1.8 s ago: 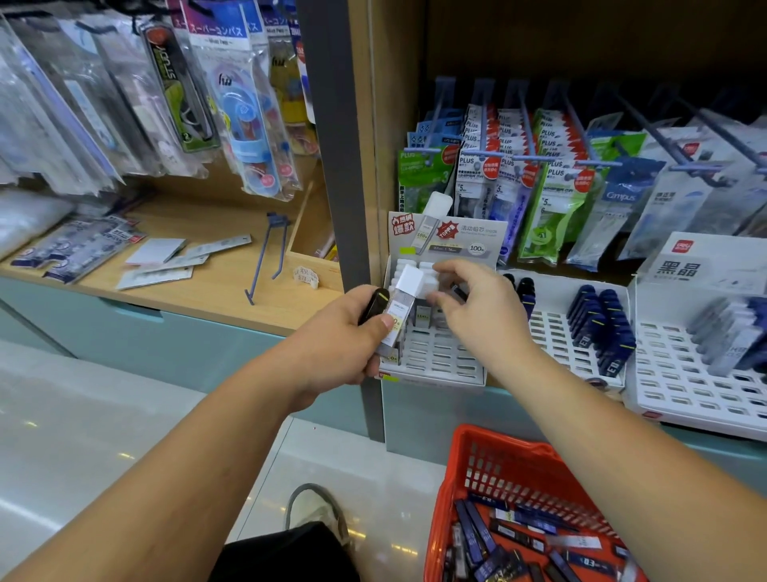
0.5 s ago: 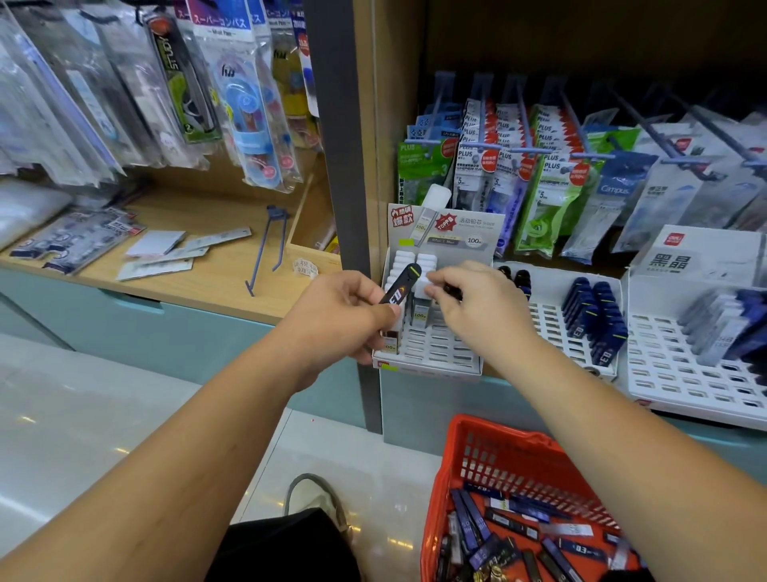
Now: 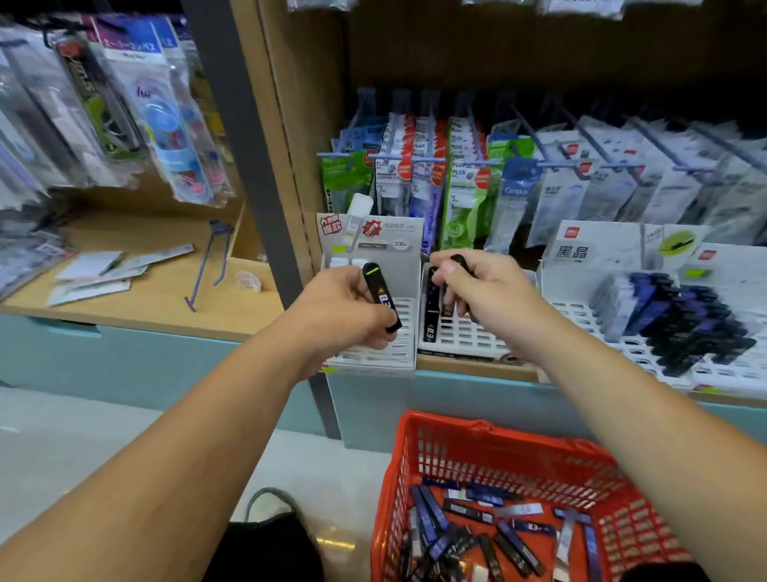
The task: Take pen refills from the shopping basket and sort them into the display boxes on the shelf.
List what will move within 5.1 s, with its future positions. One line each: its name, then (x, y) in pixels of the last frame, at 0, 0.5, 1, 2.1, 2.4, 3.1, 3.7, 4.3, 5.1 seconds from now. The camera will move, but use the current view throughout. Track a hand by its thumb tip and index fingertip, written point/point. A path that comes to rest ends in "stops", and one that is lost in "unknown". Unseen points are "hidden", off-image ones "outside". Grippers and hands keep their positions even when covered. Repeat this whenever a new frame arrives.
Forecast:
black refill case with yellow mark: (381, 296) (430, 283) (432, 273) (477, 290) (474, 293) (428, 272) (430, 291) (435, 291) (443, 301)
black refill case with yellow mark: (453, 281) (517, 288) (540, 286) (563, 291) (562, 291) (514, 285) (453, 290) (454, 287) hidden
left hand: (390, 319)/(380, 305) (450, 261)/(460, 259) (464, 266)/(462, 271) (513, 298)/(518, 294) (506, 299)/(510, 292) (475, 250)/(443, 291) (428, 268)/(431, 265) (436, 268)/(441, 257) (451, 295)/(460, 285)
right hand: (444, 263)/(428, 270) (511, 272)/(508, 277) (540, 271)/(540, 267) (579, 274)/(569, 261) (577, 275)/(567, 260) (526, 276)/(537, 270) (460, 285)/(455, 275) (459, 287)/(453, 284) (479, 308)/(486, 291)

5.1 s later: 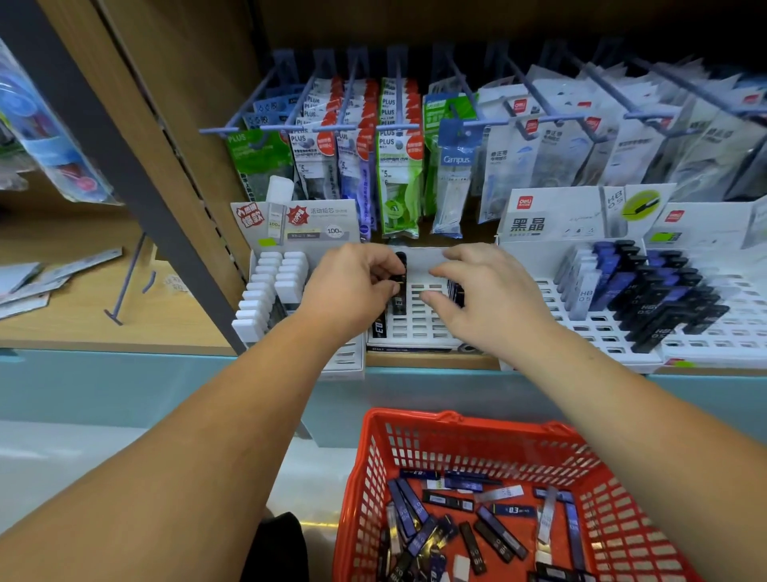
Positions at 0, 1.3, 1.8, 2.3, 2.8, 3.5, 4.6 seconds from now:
black refill case with yellow mark: (399, 288) (389, 272) hidden hidden hidden hidden hidden
bunch of clear and blue refill cases: hidden hidden hidden hidden hidden (543, 512) (520, 521)
left hand: (395, 284)/(404, 273) outside/(442, 572) outside/(439, 542) outside/(414, 502) outside/(420, 502) (470, 572)/(409, 499) (450, 581)/(425, 535)
right hand: (426, 297)/(436, 276) outside/(536, 560) outside/(540, 548) outside/(539, 535) outside/(530, 534) (510, 528)/(555, 498) (521, 552)/(520, 516)

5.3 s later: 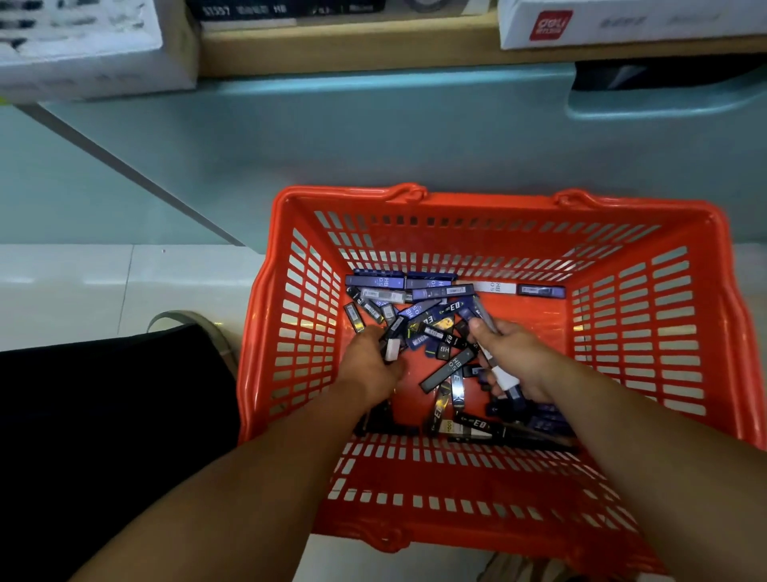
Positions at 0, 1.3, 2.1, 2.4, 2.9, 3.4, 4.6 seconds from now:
white-capped refill case: (393, 346) (391, 296) (354, 171) hidden outside hidden hidden
dark HB 0.5 refill case: hidden hidden (308, 46) hidden outside hidden hidden
black refill case with yellow mark: hidden hidden (255, 352) hidden outside outside hidden
black refill case with yellow mark: hidden hidden (210, 413) outside outside outside outside
bunch of clear and blue refill cases: (493, 348) (495, 353) hidden hidden outside hidden hidden
left hand: (402, 363)/(389, 334) (413, 284)/(391, 294) (450, 79)/(418, 133) unknown
right hand: (471, 322)/(467, 336) (458, 311)/(461, 322) unknown

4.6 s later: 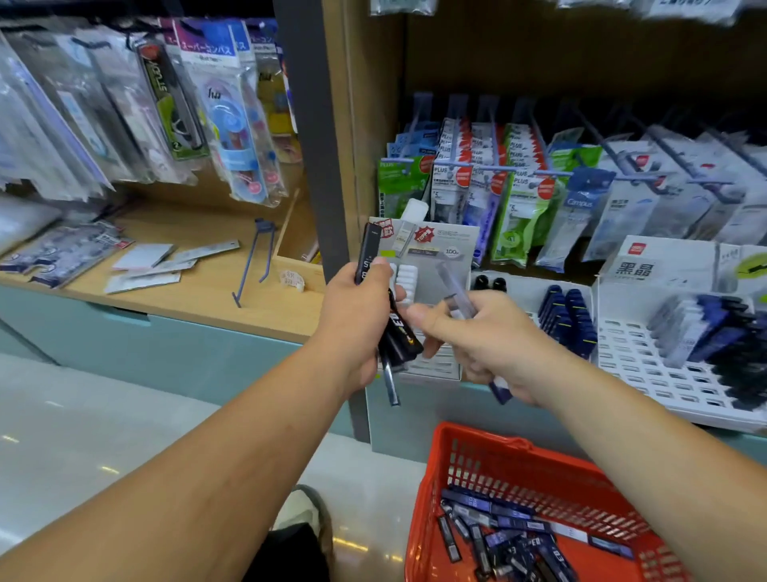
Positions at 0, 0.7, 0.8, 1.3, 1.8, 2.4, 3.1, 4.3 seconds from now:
dark HB 0.5 refill case: (368, 254) (450, 269) (461, 278) (499, 303) (478, 302) (474, 310) (491, 316) (510, 335)
black refill case with yellow mark: (401, 335) (475, 318) (487, 315) (510, 344) (514, 313) (499, 320) stops
black refill case with yellow mark: (389, 378) (433, 392) (434, 397) (429, 406) (413, 410) (409, 416) (415, 412) (421, 401)
bunch of purple and white refill cases: hidden (450, 359) (454, 365) (460, 382) (445, 383) (440, 389) (448, 392) (452, 372)
bunch of clear and blue refill cases: (472, 324) (536, 354) (547, 353) (573, 321) (554, 292) (522, 300) (547, 291) (555, 320)
left hand: (383, 259)/(393, 271) (461, 264)/(460, 291) (479, 277)/(476, 297) (516, 312)/(516, 326) (484, 320)/(488, 327) (484, 324)/(489, 332) (499, 328)/(497, 336) (497, 311)/(494, 321)
right hand: (414, 306)/(431, 333) (479, 354)/(491, 344) (488, 348)/(502, 340) (519, 317)/(525, 299) (526, 302)/(530, 297) (510, 314)/(514, 298) (527, 300)/(519, 295) (517, 329)/(521, 335)

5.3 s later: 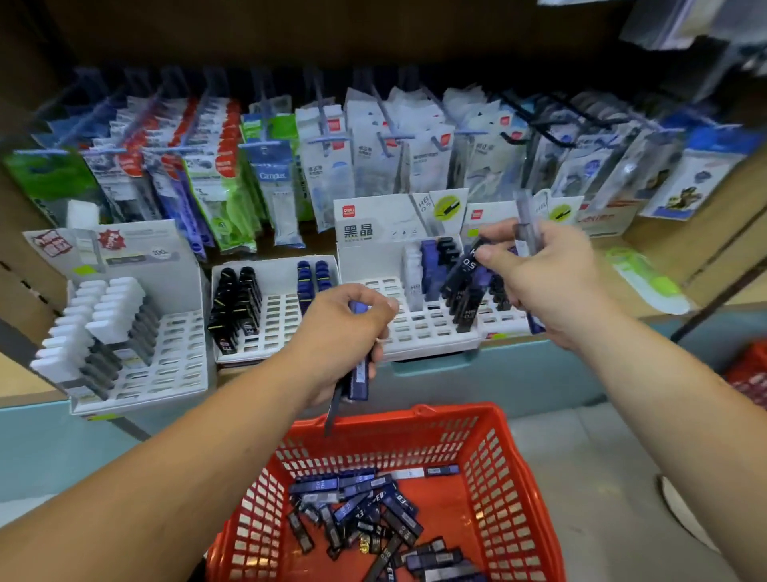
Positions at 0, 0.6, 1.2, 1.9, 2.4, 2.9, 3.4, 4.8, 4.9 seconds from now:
dark HB 0.5 refill case: (464, 269) (482, 291) (420, 332) (420, 320) (375, 317) (343, 320) (348, 327) hidden hidden
black refill case with yellow mark: (333, 408) (402, 392) (357, 378) (300, 421) (299, 446) (261, 446) (271, 448) (344, 378) (352, 365)
bunch of purple and white refill cases: (358, 366) (415, 348) (352, 327) (321, 371) (338, 405) (303, 406) (311, 411) (266, 352) (253, 376)
bunch of clear and blue refill cases: (529, 238) (537, 281) (443, 329) (440, 308) (401, 298) (408, 301) (376, 305) (361, 364) (372, 355)
left hand: (394, 301)/(392, 312) (432, 284)/(426, 295) (347, 247)/(350, 273) (371, 309)/(353, 324) (407, 341)/(384, 355) (372, 341)/(368, 342) (379, 345)/(368, 347) (275, 272)/(268, 295) (301, 301)/(289, 317)
right hand: (481, 249)/(485, 241) (500, 266)/(499, 257) (400, 300)/(396, 309) (405, 262)/(395, 253) (371, 264)/(359, 284) (391, 258)/(360, 276) (340, 293)/(335, 299) (301, 329)/(316, 348) (316, 309)/(326, 328)

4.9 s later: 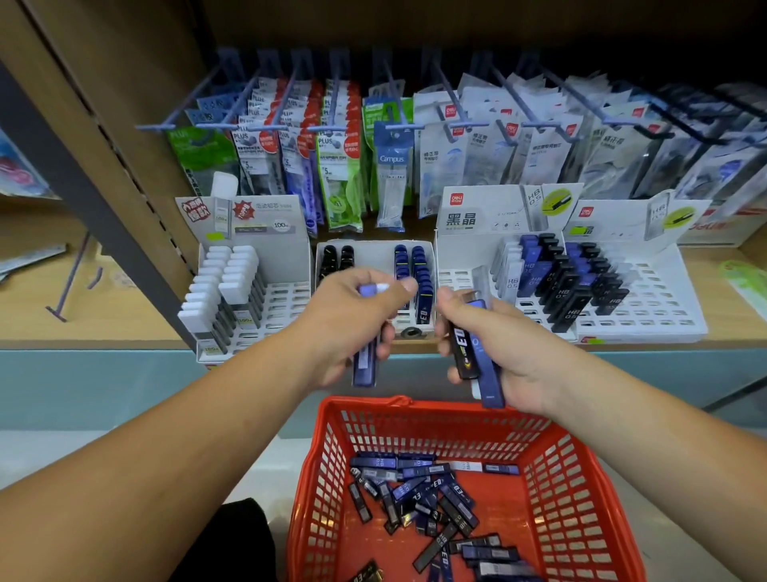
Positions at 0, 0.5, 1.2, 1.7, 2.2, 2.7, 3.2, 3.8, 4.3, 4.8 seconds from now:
black refill case with yellow mark: (463, 349) (388, 317) (343, 298) (346, 296) (329, 302) hidden hidden hidden hidden hidden
black refill case with yellow mark: hidden hidden hidden (290, 340) (288, 325) (307, 319) (333, 307) (345, 303) (343, 304) hidden
bunch of purple and white refill cases: (366, 348) (313, 391) (254, 360) (273, 350) (278, 340) (300, 332) (283, 346) (284, 340) (292, 327) (325, 316)
bunch of clear and blue refill cases: (484, 342) (436, 311) (372, 265) (369, 268) (370, 282) (368, 317) (394, 316) (373, 279) (366, 295) (381, 333)
left hand: (416, 282)/(402, 296) (384, 333)/(378, 336) (297, 293)/(283, 301) (295, 287)/(297, 286) (286, 276)/(290, 267) (290, 262)/(292, 270) (317, 276)/(310, 283) (301, 280)/(300, 269) (284, 263)/(290, 263) (315, 245)/(332, 249)
right hand: (432, 291)/(437, 311) (382, 279)/(391, 280) (346, 284)/(347, 277) (349, 287)/(350, 280) (309, 279)/(337, 288) (315, 337)/(325, 334) (335, 313)/(345, 309) (350, 293)/(342, 284) (344, 319)/(356, 311) (316, 336)/(327, 337)

